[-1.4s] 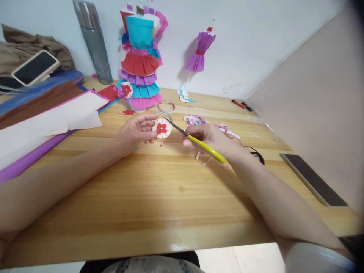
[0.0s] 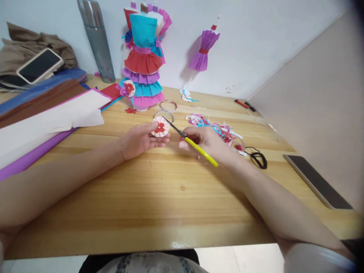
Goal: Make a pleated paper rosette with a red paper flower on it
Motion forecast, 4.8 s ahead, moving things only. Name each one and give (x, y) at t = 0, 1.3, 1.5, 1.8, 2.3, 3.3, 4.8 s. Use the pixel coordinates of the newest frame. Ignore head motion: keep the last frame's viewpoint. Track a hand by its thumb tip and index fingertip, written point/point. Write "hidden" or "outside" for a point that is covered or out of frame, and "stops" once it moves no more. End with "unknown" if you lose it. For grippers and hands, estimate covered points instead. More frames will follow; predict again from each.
left hand: (160, 122)/(165, 129) (164, 130)/(164, 132) stops
right hand: (173, 146)/(193, 146) (172, 150)/(185, 150) (173, 150)/(185, 151) (173, 150)/(187, 150) (171, 150)/(182, 150) (171, 150)/(182, 151) (169, 146)/(188, 151)

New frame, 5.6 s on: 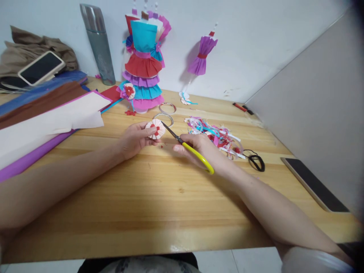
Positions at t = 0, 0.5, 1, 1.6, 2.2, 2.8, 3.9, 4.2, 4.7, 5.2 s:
white pleated rosette with red flower: (155, 129) (155, 129) (160, 134) (160, 136) (159, 136) (157, 134) (156, 129) (159, 131) stops
left hand: (160, 129)/(159, 132) (160, 129)/(159, 132) (163, 135)/(162, 138) (165, 138)/(162, 138) (164, 136)/(161, 138) (163, 134)/(159, 138) (162, 129)/(160, 132) (163, 131)/(161, 134) stops
right hand: (168, 148)/(187, 153) (169, 149)/(187, 154) (173, 150)/(183, 157) (171, 151)/(183, 156) (171, 150)/(186, 156) (171, 150)/(188, 157) (176, 145)/(180, 155) (173, 146)/(176, 153) (171, 147)/(181, 155) (170, 146)/(182, 154)

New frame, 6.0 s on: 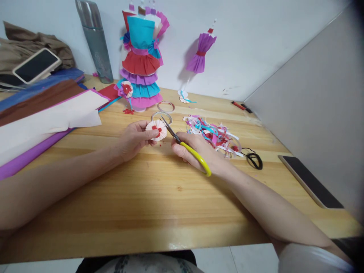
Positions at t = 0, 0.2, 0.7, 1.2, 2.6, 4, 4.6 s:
white pleated rosette with red flower: (156, 130) (156, 131) (156, 131) (157, 131) (156, 131) (149, 124) (161, 132)
scissors with yellow and red handles: (183, 145) (183, 145) (183, 145) (185, 142) (184, 144) (188, 143) (173, 166)
left hand: (162, 133)/(159, 133) (162, 134)/(159, 133) (163, 134)/(158, 134) (163, 133)/(159, 133) (162, 133)/(157, 132) (157, 125)/(156, 127) (164, 134)/(163, 132)
right hand: (167, 146)/(178, 152) (167, 145)/(179, 152) (165, 146)/(179, 152) (168, 145)/(182, 151) (166, 146)/(183, 151) (174, 145)/(183, 143) (177, 152)/(176, 146)

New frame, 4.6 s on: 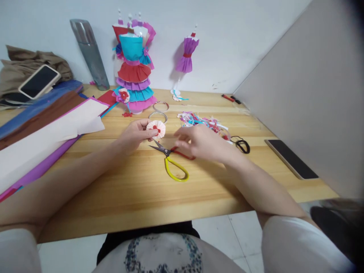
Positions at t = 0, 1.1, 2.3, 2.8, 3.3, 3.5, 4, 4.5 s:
white pleated rosette with red flower: (156, 130) (154, 122) (143, 139) (140, 142) stops
small red paper flower cutout: hidden hidden (138, 105) (127, 114) (128, 106) (140, 116) (147, 119) (148, 120)
left hand: (161, 132)/(160, 130) (150, 119)/(153, 122) (141, 109)/(139, 109) (131, 115)/(139, 115) (132, 105)/(134, 112) (142, 115)/(140, 117) (147, 120)/(145, 117) (149, 123)/(149, 120)
right hand: (173, 145)/(172, 141) (159, 119)/(162, 124) (147, 134)/(151, 137) (150, 133)/(151, 135) (158, 124)/(157, 125) (152, 124)/(151, 124) (148, 124)/(147, 121) (149, 124)/(148, 126)

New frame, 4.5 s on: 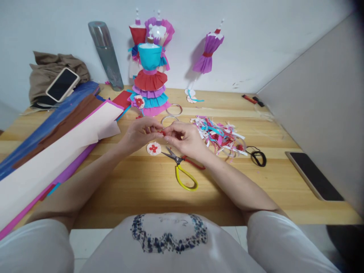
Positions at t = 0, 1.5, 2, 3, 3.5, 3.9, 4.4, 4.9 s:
small red paper flower cutout: (163, 133) (143, 137) (144, 138) (145, 135) (143, 133) (143, 133) (143, 133) hidden
left hand: (164, 135)/(163, 131) (143, 114)/(145, 108) (144, 120)/(146, 116) (141, 133)/(139, 136) unknown
right hand: (164, 137)/(162, 138) (148, 137)/(145, 139) (150, 138)/(144, 140) (152, 134)/(149, 137) (160, 137)/(160, 141) (183, 124)/(176, 121) (180, 126)/(178, 127) (175, 129)/(171, 131)

